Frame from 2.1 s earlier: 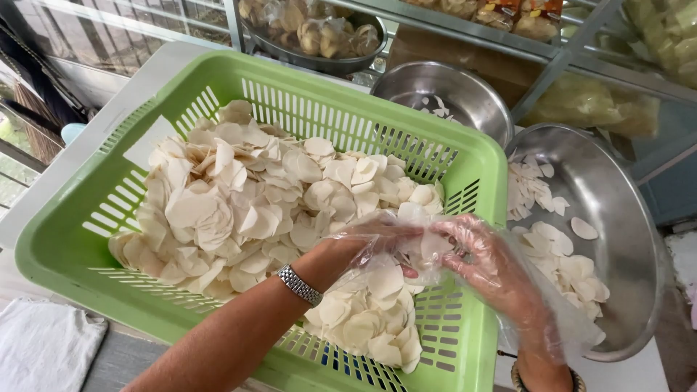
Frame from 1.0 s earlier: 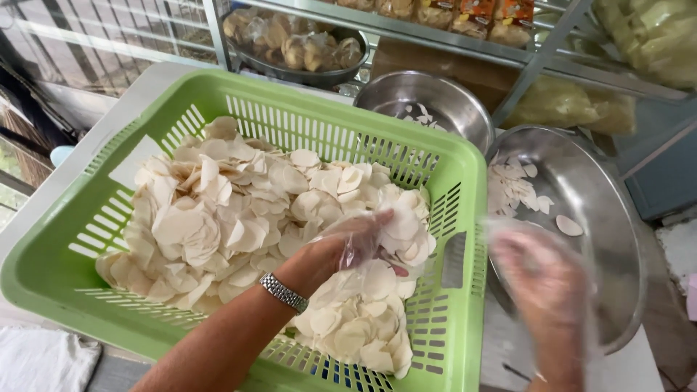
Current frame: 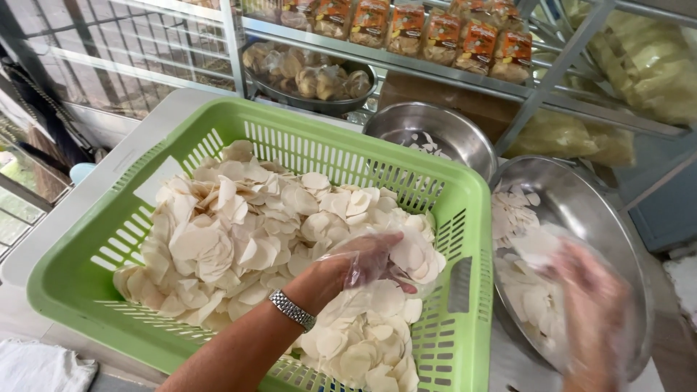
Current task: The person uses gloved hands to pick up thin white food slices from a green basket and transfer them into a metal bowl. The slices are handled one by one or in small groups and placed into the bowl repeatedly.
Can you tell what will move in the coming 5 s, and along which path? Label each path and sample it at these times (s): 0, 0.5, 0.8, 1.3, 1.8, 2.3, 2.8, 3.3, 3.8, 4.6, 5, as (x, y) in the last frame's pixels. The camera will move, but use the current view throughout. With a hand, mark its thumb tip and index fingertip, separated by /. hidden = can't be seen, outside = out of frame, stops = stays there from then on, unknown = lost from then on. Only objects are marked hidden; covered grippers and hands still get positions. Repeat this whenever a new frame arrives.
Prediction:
small handful of white slices: (415, 254) (410, 241) (404, 241) (414, 245) (418, 247) (409, 248) (404, 250) (407, 251) (414, 251) (414, 251) (421, 243)
thin white slice: (537, 245) (540, 267) (540, 267) hidden hidden hidden hidden hidden hidden hidden hidden
left hand: (403, 232)/(407, 260) (392, 212)/(418, 232) (396, 216)/(423, 255) (395, 217)/(404, 231) (413, 247)/(409, 240) (405, 253)/(403, 242) (396, 247)/(396, 241) (389, 226)/(394, 239) (398, 231)/(403, 240) (406, 242)/(409, 254) (411, 239)/(416, 242)
right hand: (558, 262)/(562, 242) (537, 286)/(542, 267) (407, 272)/(414, 237) (433, 242)/(431, 244) (437, 241)/(434, 244) (421, 254)/(424, 240) (470, 161)/(472, 159) (447, 193)/(446, 179) (437, 250)/(438, 237) (438, 284)/(436, 263) (434, 267)/(437, 259)

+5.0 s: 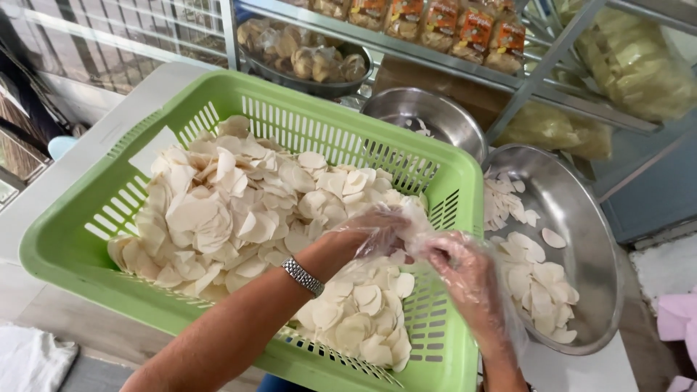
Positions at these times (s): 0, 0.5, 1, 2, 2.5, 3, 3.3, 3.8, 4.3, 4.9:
small handful of white slices: (412, 226) (411, 222) (414, 212) (370, 223) (371, 223) (372, 220) (368, 218) (374, 248) (384, 242) (374, 225)
thin white slice: hidden hidden hidden hidden hidden hidden hidden hidden (385, 230) (403, 218)
left hand: (402, 223)/(406, 226) (413, 226)/(423, 225) (405, 207)/(416, 199) (348, 194)/(363, 206) (354, 185)/(383, 210) (366, 187)/(372, 209) (362, 207)/(367, 213) (368, 239)/(369, 234) (360, 202)/(369, 216) (369, 226)/(378, 205)
right hand: (425, 248)/(427, 241) (424, 244)/(419, 234) (410, 250)/(412, 240) (431, 114)/(426, 104) (372, 230)/(369, 204) (373, 231)/(374, 221) (424, 236)/(421, 224) (511, 269)/(521, 258) (383, 233)/(387, 206) (419, 218)/(421, 204)

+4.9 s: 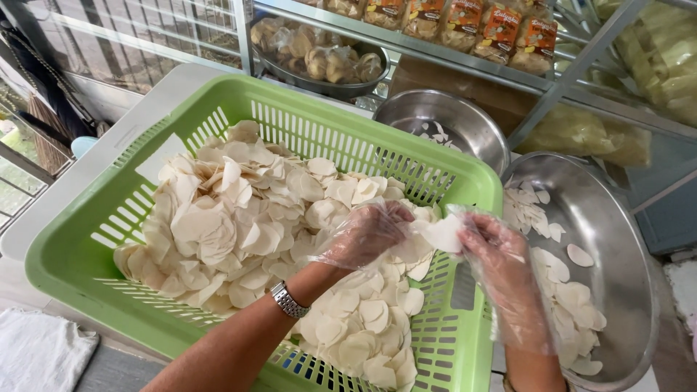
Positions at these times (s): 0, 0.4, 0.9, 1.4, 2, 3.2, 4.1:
small handful of white slices: (409, 237) (414, 238) (410, 249) (409, 254) (408, 245) (412, 243) (412, 240)
thin white slice: (444, 234) (520, 248) hidden hidden hidden hidden hidden
thin white slice: hidden hidden hidden hidden (417, 251) (565, 253) hidden
left hand: (405, 238)/(415, 216) (406, 238)/(411, 230) (408, 247)/(407, 250) (417, 241)/(417, 241) (406, 229)/(407, 232) (413, 250)/(410, 224) (415, 247)/(413, 230)
right hand: (463, 235)/(465, 220) (542, 255)/(540, 233) (556, 263)/(561, 261) (426, 266)/(427, 236) (416, 271)/(420, 246) (578, 260)/(580, 262) (446, 260)/(439, 247)

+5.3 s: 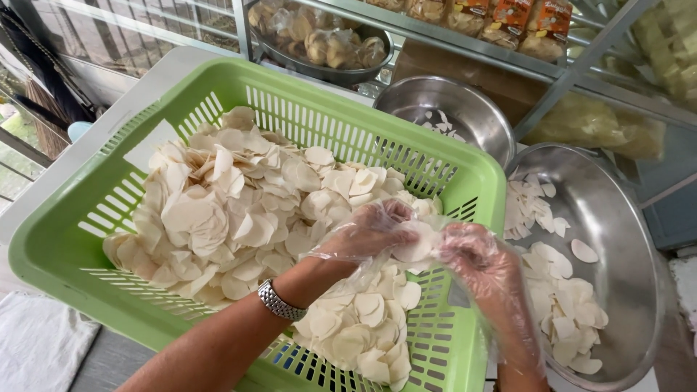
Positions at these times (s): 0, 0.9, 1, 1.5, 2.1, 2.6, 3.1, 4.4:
small handful of white slices: (416, 242) (412, 230) (412, 231) (428, 222) (426, 226) (427, 232) (411, 229) (410, 214)
left hand: (417, 236)/(411, 225) (411, 222)/(409, 216) (411, 220)/(410, 216) (415, 221)/(411, 221) (412, 216)/(409, 215) (406, 210)/(410, 214) (402, 214)/(399, 205) (411, 220)/(414, 213)
right hand: (450, 251)/(453, 240) (437, 224)/(427, 214) (436, 242)/(432, 227) (450, 232)/(454, 226) (454, 232)/(454, 222) (446, 237)/(449, 234) (456, 232)/(458, 228) (453, 229)/(462, 226)

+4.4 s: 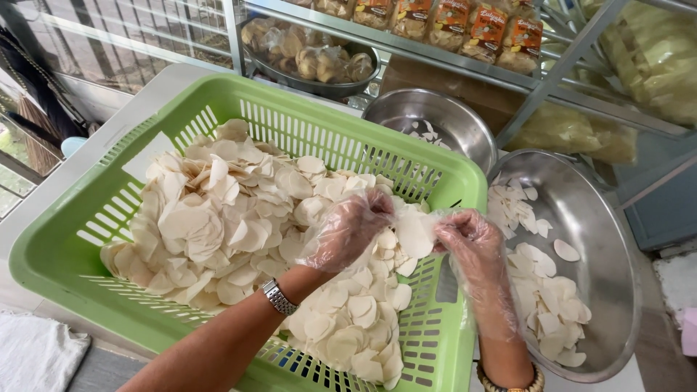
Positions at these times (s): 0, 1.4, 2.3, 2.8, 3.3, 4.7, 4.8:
thin white slice: (415, 233) (546, 287) hidden hidden hidden hidden hidden
thin white slice: hidden hidden (406, 222) (418, 231) (548, 191) hidden hidden
left hand: (396, 221)/(399, 215) (404, 209)/(404, 212) (394, 211)/(387, 230) (410, 224)/(407, 226) (395, 186)/(395, 198) (381, 206)/(388, 207) (381, 200)/(389, 204)
right hand: (436, 230)/(444, 226) (563, 294)/(566, 294) (524, 227)/(525, 223) (471, 224)/(436, 218) (552, 200)/(567, 192) (379, 292)/(404, 280) (378, 306)/(392, 292)

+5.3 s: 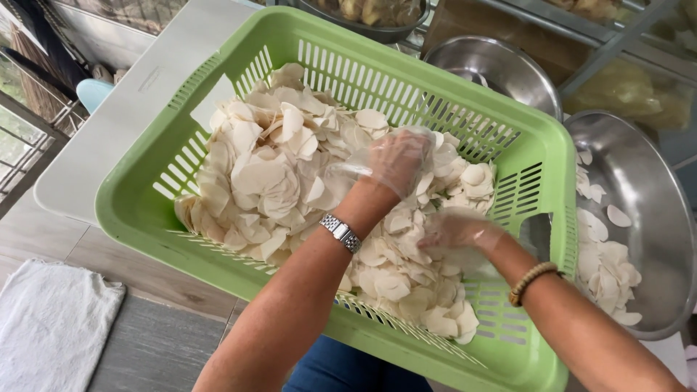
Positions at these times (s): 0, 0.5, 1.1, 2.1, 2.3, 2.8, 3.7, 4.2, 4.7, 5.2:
large handful of white slices: (403, 245) (404, 250) (406, 257) (482, 157) (491, 156) (476, 156) (473, 169) (471, 175) (469, 177) (461, 178)
left hand: (417, 153)/(423, 160) (425, 150)/(431, 158) (432, 146)/(439, 158) (408, 87)/(443, 125) (446, 99)/(511, 133) (467, 112)/(499, 141) (473, 121)/(483, 141) (478, 92)/(452, 160) (463, 118)/(449, 164) (467, 105)/(440, 161)
right hand: (417, 254)/(432, 229) (419, 252)/(432, 254) (403, 284)/(407, 257) (488, 170)/(473, 129) (518, 139)/(499, 117) (533, 142)/(524, 110) (514, 203)/(519, 158) (523, 192)/(524, 183) (549, 182)/(540, 187) (506, 217)/(501, 188)

